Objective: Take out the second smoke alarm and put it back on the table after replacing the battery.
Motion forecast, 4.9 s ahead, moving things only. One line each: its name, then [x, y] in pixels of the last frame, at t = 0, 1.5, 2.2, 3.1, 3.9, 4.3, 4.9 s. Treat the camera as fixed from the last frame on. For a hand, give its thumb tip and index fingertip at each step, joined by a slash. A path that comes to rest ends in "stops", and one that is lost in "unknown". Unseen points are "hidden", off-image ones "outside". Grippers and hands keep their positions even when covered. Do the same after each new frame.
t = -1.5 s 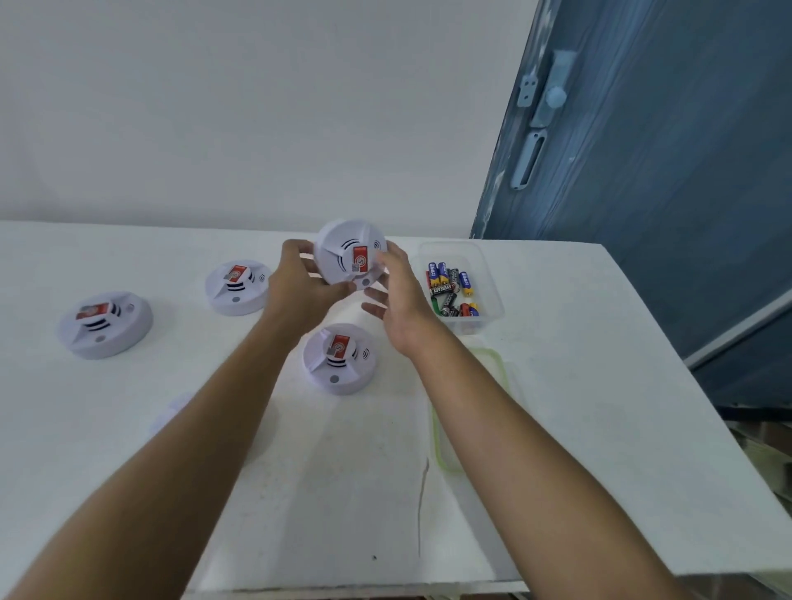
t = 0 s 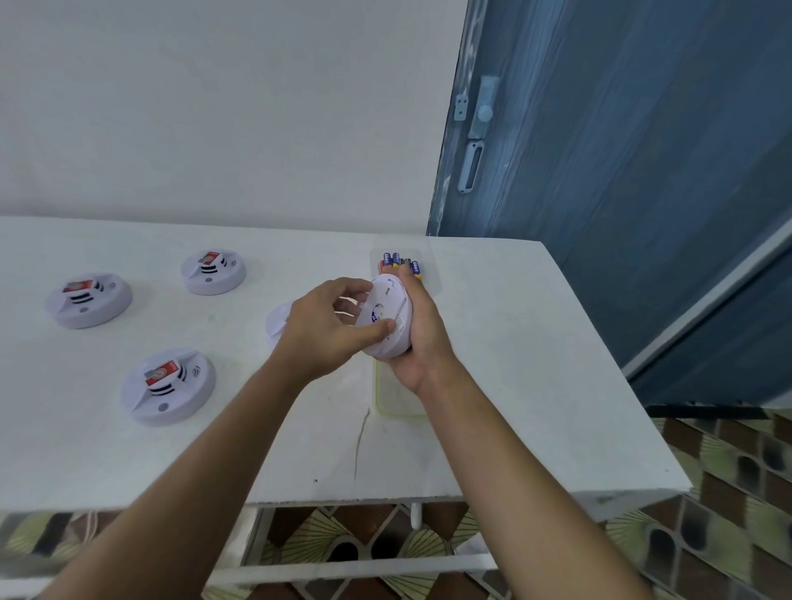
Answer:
white round smoke alarm: [391, 317] [397, 311] [413, 325] [429, 324] [443, 327] [461, 325] [478, 330]
white mounting plate: [384, 314] [368, 314] [338, 372] hidden hidden hidden [329, 380]
blue and yellow battery: hidden [382, 323] [394, 338] [407, 334] [420, 327] [412, 307] hidden
blue and yellow battery: hidden [389, 321] [403, 331] [416, 329] [430, 327] [447, 334] [463, 336]
left hand: [386, 322]/[371, 287] [371, 311]/[363, 300] [348, 385]/[323, 358] [424, 343]/[405, 318] [444, 344]/[415, 316] [415, 315]/[409, 306] [421, 353]/[415, 341]
right hand: [392, 266]/[369, 276] [402, 268]/[390, 269] [430, 289]/[410, 292] [438, 287]/[418, 286] [454, 292]/[433, 289] [475, 290]/[459, 287] [496, 295]/[477, 292]

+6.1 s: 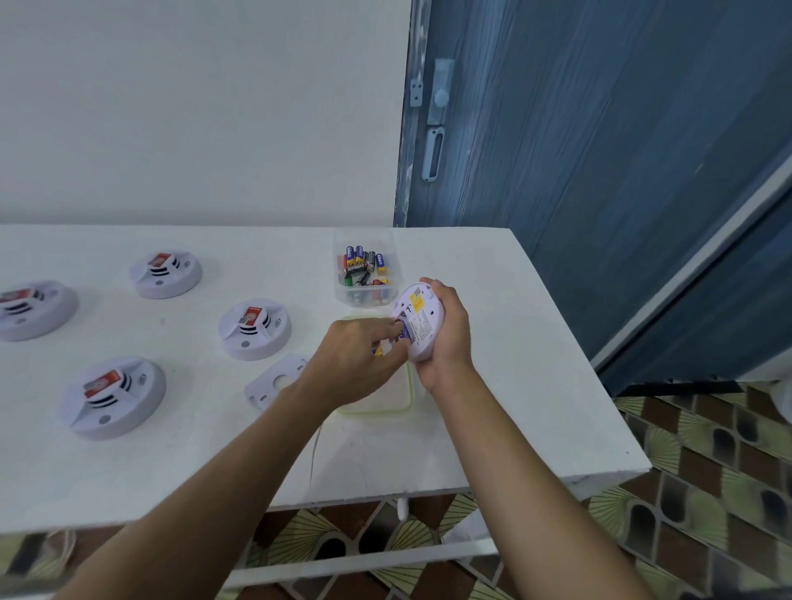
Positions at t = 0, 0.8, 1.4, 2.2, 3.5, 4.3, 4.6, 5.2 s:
white round smoke alarm: [417, 320] [415, 315] [427, 292] [441, 280] [431, 288] [433, 288] [438, 279] [438, 273]
blue and yellow battery: [403, 330] [367, 362] [366, 375] stops
blue and yellow battery: hidden hidden hidden [386, 281] [418, 295] [420, 294] [430, 284] [429, 278]
left hand: [403, 337]/[394, 349] [361, 369]/[365, 364] [362, 285]/[373, 279] [380, 283]/[378, 282] [417, 278]/[411, 277] [413, 276]/[416, 294] [370, 264]/[374, 271] [375, 268]/[372, 267]
right hand: [421, 284]/[412, 287] [426, 280]/[412, 279] [440, 258]/[426, 256] [457, 250]/[445, 246] [451, 260]/[429, 252] [444, 256]/[431, 257] [452, 248]/[440, 249] [455, 243]/[438, 242]

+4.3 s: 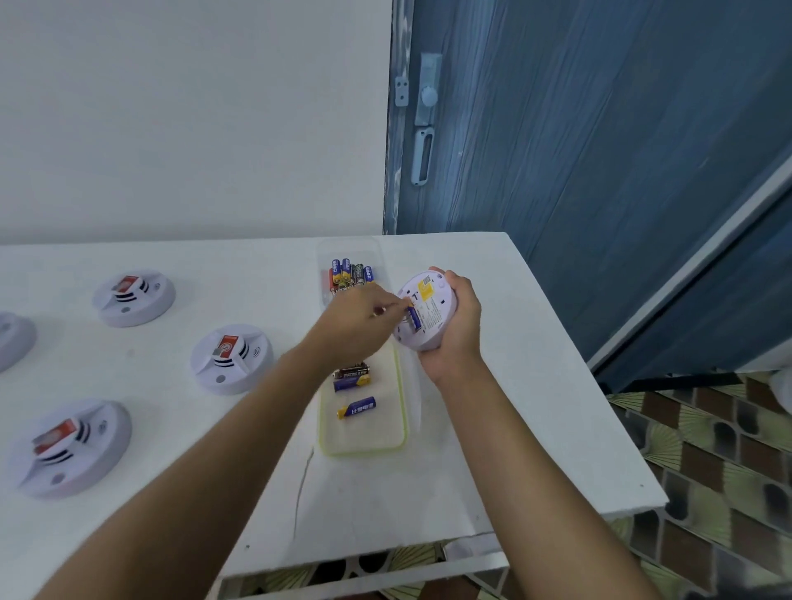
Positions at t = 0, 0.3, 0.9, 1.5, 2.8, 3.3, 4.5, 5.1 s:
white round smoke alarm: [426, 310] [431, 299] [431, 292] [428, 297] [401, 317] [384, 333] [351, 359] [345, 357]
white mounting plate: [271, 418] [271, 418] [271, 418] [271, 418] hidden hidden [274, 410] [311, 358]
blue and yellow battery: [412, 318] [423, 305] [421, 297] [417, 302] [386, 323] [371, 338] [337, 367] hidden
blue and yellow battery: hidden hidden hidden hidden [375, 327] [359, 342] [328, 374] hidden
left hand: [403, 299]/[408, 318] [357, 282]/[362, 288] [364, 283]/[360, 283] [377, 261]/[378, 276] [378, 352]/[371, 350] [367, 362]/[355, 364] [286, 431]/[259, 387] [328, 378]/[309, 320]
right hand: [437, 275]/[422, 276] [446, 264]/[432, 265] [449, 258]/[430, 257] [449, 266]/[431, 263] [419, 282]/[398, 278] [403, 294]/[381, 294] [372, 319]/[344, 322] [349, 315]/[315, 314]

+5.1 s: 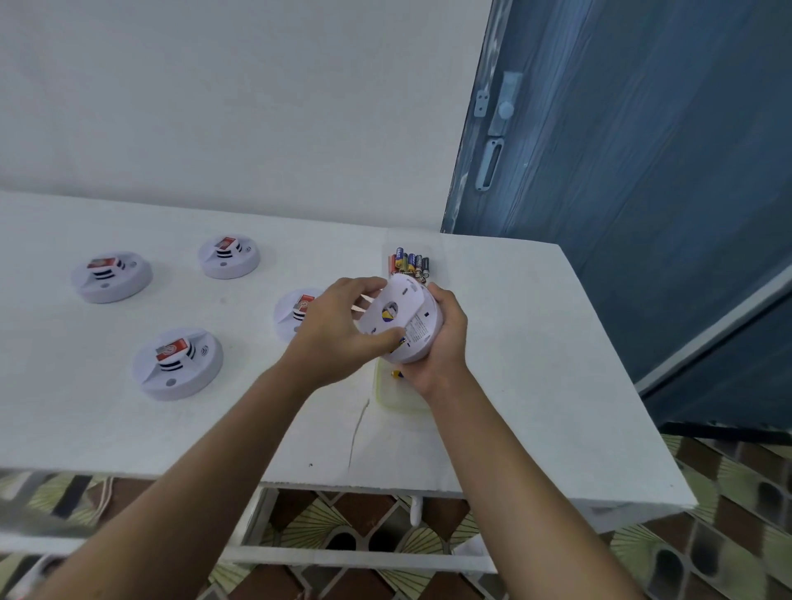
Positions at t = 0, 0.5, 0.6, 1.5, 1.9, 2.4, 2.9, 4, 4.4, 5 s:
white mounting plate: [390, 310] [398, 313] [398, 312] [398, 313] [400, 314] [394, 313] [398, 319] [404, 307] [407, 311] [391, 315]
right hand: [420, 285]/[388, 283] [424, 281]/[396, 280] [424, 281]/[395, 280] [419, 282]/[391, 286] [421, 280]/[394, 283] [415, 278]/[389, 280] [419, 281]/[390, 287] [426, 273]/[398, 275] [432, 277]/[403, 278] [416, 279]/[380, 287]

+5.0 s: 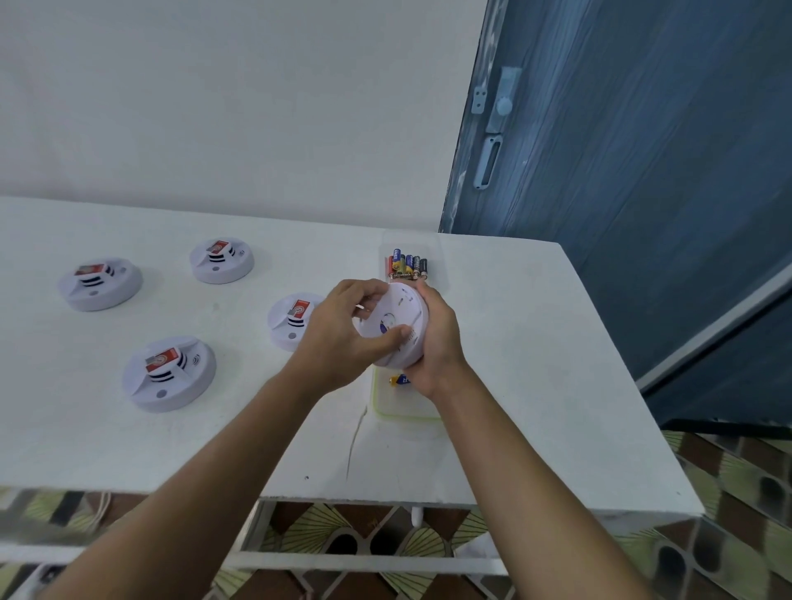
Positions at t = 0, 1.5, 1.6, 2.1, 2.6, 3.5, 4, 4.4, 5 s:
white round smoke alarm: [396, 325] [367, 300] [366, 300] [365, 298] [363, 298] [347, 293] [312, 256] [318, 270] [319, 276]
left hand: [406, 329]/[388, 290] [378, 330]/[362, 277] [379, 330]/[358, 277] [373, 325]/[358, 276] [371, 324]/[350, 269] [327, 308]/[319, 273] [296, 246]/[286, 235] [315, 276]/[301, 261] [308, 274]/[296, 277]
right hand: [413, 283]/[377, 292] [397, 281]/[379, 289] [395, 282]/[378, 291] [392, 278]/[380, 290] [388, 279]/[381, 291] [374, 278]/[375, 277] [335, 261]/[323, 261] [332, 254]/[320, 268] [348, 258]/[334, 273]

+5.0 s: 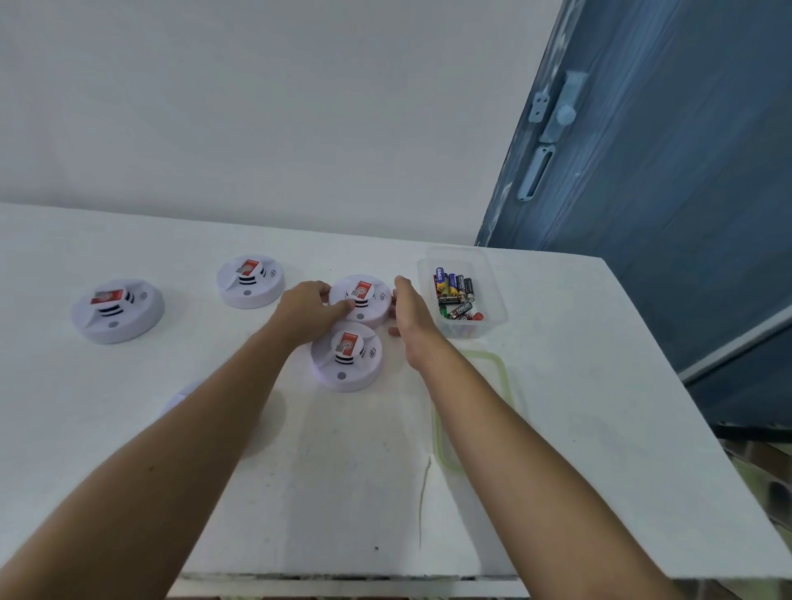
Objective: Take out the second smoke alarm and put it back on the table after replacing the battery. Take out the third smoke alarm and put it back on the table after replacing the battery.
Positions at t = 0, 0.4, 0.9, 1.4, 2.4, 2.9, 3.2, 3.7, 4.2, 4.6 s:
white round smoke alarm: [250, 281] [250, 281] [250, 281] [249, 275] [445, 322] [491, 354] [506, 363] [516, 365] [498, 368] [497, 369]
white mounting plate: hidden hidden hidden hidden [438, 324] [490, 358] [504, 368] [395, 417] [392, 424] hidden
left hand: [352, 300]/[335, 301] [310, 299]/[306, 291] [220, 277]/[208, 279] [230, 274]/[216, 272] [436, 345]/[426, 328] [504, 378]/[479, 337] [518, 386]/[487, 348] [404, 443]/[374, 410] [408, 419]/[380, 394] [497, 392]/[484, 363]
right hand: [396, 283]/[383, 301] [344, 286]/[338, 277] [254, 287]/[270, 289] [268, 280]/[254, 289] [466, 286]/[428, 297] [519, 318]/[467, 322] [534, 329]/[482, 325] [549, 337]/[516, 339] [530, 339]/[497, 343] [528, 338]/[489, 342]

